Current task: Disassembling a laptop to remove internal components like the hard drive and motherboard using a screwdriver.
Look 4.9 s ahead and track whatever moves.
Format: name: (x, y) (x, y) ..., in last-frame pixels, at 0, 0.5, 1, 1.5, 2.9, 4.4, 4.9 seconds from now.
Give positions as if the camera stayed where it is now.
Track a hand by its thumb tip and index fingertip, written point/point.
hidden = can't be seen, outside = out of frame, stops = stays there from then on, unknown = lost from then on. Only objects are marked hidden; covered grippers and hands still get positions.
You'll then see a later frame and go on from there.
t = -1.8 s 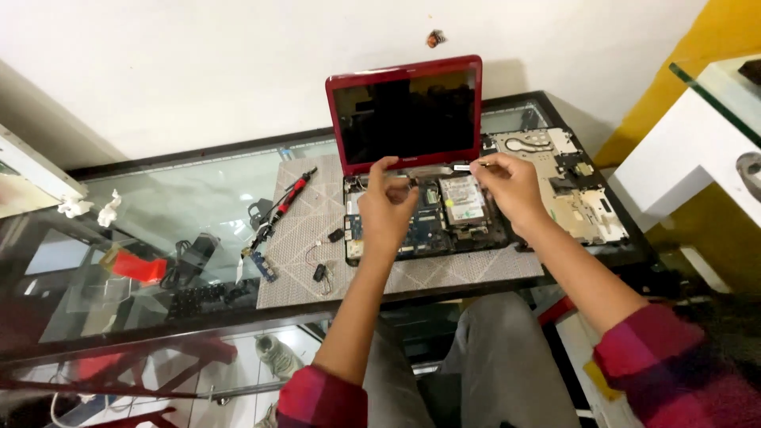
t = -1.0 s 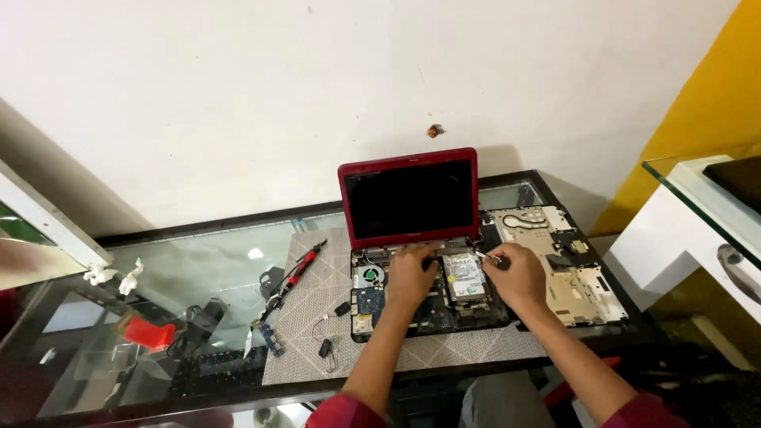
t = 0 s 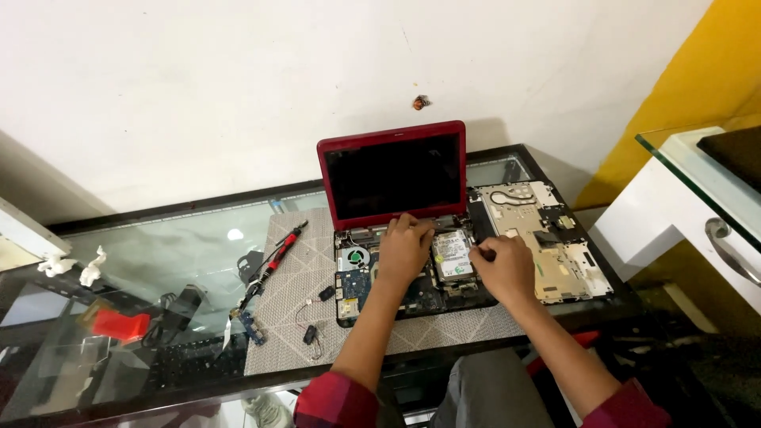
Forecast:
thin flat ribbon cable: (454, 229) (451, 225) (453, 226) (458, 267) (463, 269) stops
left hand: (432, 232)/(431, 230) (435, 232)/(429, 232) (435, 243)/(436, 228) (433, 270)/(439, 268) (450, 283)/(450, 275) (455, 285)/(439, 245) (464, 293)/(437, 244)
right hand: (473, 250)/(477, 258) (474, 244)/(469, 227) (477, 242)/(475, 228) (481, 252)/(468, 241) (474, 268)/(470, 245) (478, 275)/(475, 246) (475, 277)/(463, 251)

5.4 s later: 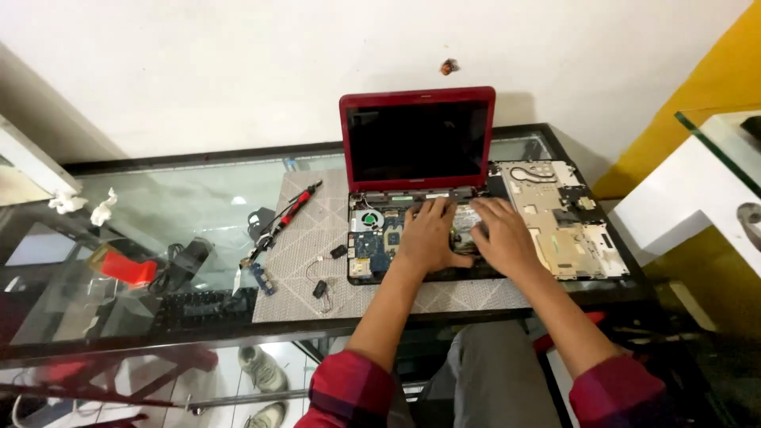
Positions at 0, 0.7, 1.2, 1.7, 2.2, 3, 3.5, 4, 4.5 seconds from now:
small blue port circuit board: (263, 279) hidden hidden (382, 266) (440, 241) (483, 250) (471, 239) (476, 257) (478, 265)
left hand: (474, 264)/(454, 208) (309, 226)/(306, 241) (266, 289)/(256, 285) (390, 274)/(386, 257) (441, 248)/(439, 232) (465, 266)/(466, 254) (458, 250)/(457, 229) (462, 264)/(477, 250) (470, 280)/(470, 270)
right hand: (477, 227)/(471, 207) (473, 222)/(468, 203) (480, 224)/(472, 207) (481, 228)/(471, 210) (481, 231)/(476, 240) (479, 265)/(478, 246) (492, 237)/(485, 228) (501, 258)/(487, 253) (495, 267)/(486, 263)

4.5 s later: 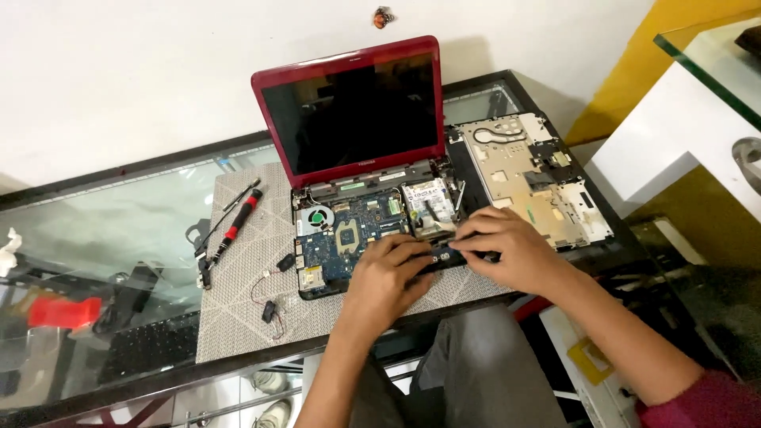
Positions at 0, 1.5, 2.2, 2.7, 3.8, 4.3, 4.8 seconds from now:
small blue port circuit board: (442, 256) hidden (437, 202) (457, 254) (320, 273) (308, 281) (311, 277)
left hand: (436, 274)/(434, 263) (319, 230)/(327, 200) (290, 257)/(275, 212) (317, 312)/(301, 264) (327, 313)/(303, 293) (321, 318)/(299, 291) (299, 259)/(301, 248)
right hand: (463, 253)/(453, 250) (453, 182)/(443, 171) (466, 212)/(443, 200) (466, 269)/(446, 251) (320, 280)/(317, 266) (312, 294)/(299, 271) (310, 302)/(302, 285)

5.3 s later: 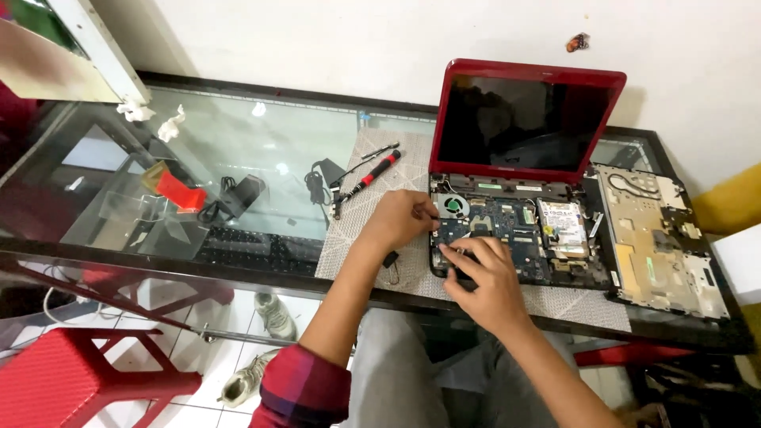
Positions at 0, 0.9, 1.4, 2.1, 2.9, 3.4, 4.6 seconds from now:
small blue port circuit board: (444, 246) (439, 230) (434, 233) (416, 227) (421, 221) (431, 225) (450, 229)
left hand: (436, 227)/(437, 217) (429, 245)/(433, 229) (423, 248)/(431, 239) (408, 223)/(419, 214) (412, 215)/(423, 203) (426, 227)/(433, 211) (435, 228)/(435, 219)
right hand: (452, 268)/(440, 251) (451, 206)/(447, 196) (436, 239)/(430, 223) (444, 263)/(430, 227) (438, 262)/(432, 223) (439, 255)/(436, 225) (448, 248)/(448, 228)

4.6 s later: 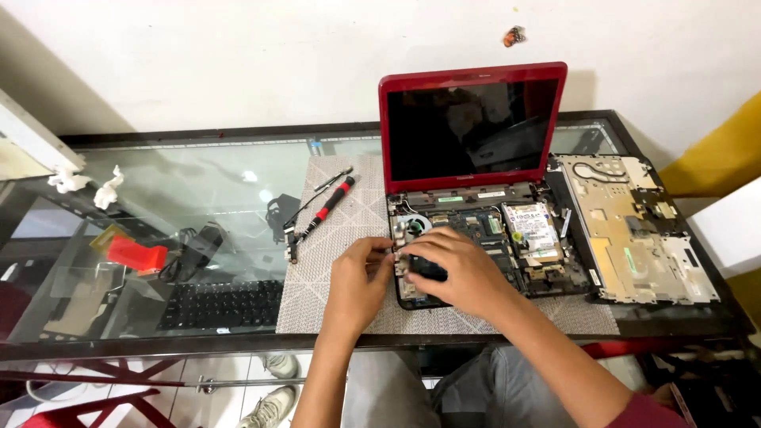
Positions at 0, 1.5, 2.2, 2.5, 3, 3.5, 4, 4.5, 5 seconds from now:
hard drive with white label: (531, 229) (528, 230) (528, 227) (532, 228) (535, 223) (535, 227) (578, 210) (346, 211) (345, 232)
small blue port circuit board: (401, 262) (337, 268) stops
left hand: (391, 258)/(391, 247) (348, 275)/(333, 265) (386, 296)/(387, 285) (387, 294)/(379, 291) (390, 300)/(390, 278) (427, 315)/(427, 289) (428, 313)/(427, 295) (429, 314)/(424, 295) (434, 311)/(421, 299)
right hand: (409, 276)/(406, 255) (524, 266)/(512, 199) (520, 247)/(512, 199) (526, 247)/(513, 196) (537, 240)/(524, 189) (535, 210)/(523, 184) (568, 182)/(558, 161) (346, 177)/(350, 168) (332, 210)/(345, 208)

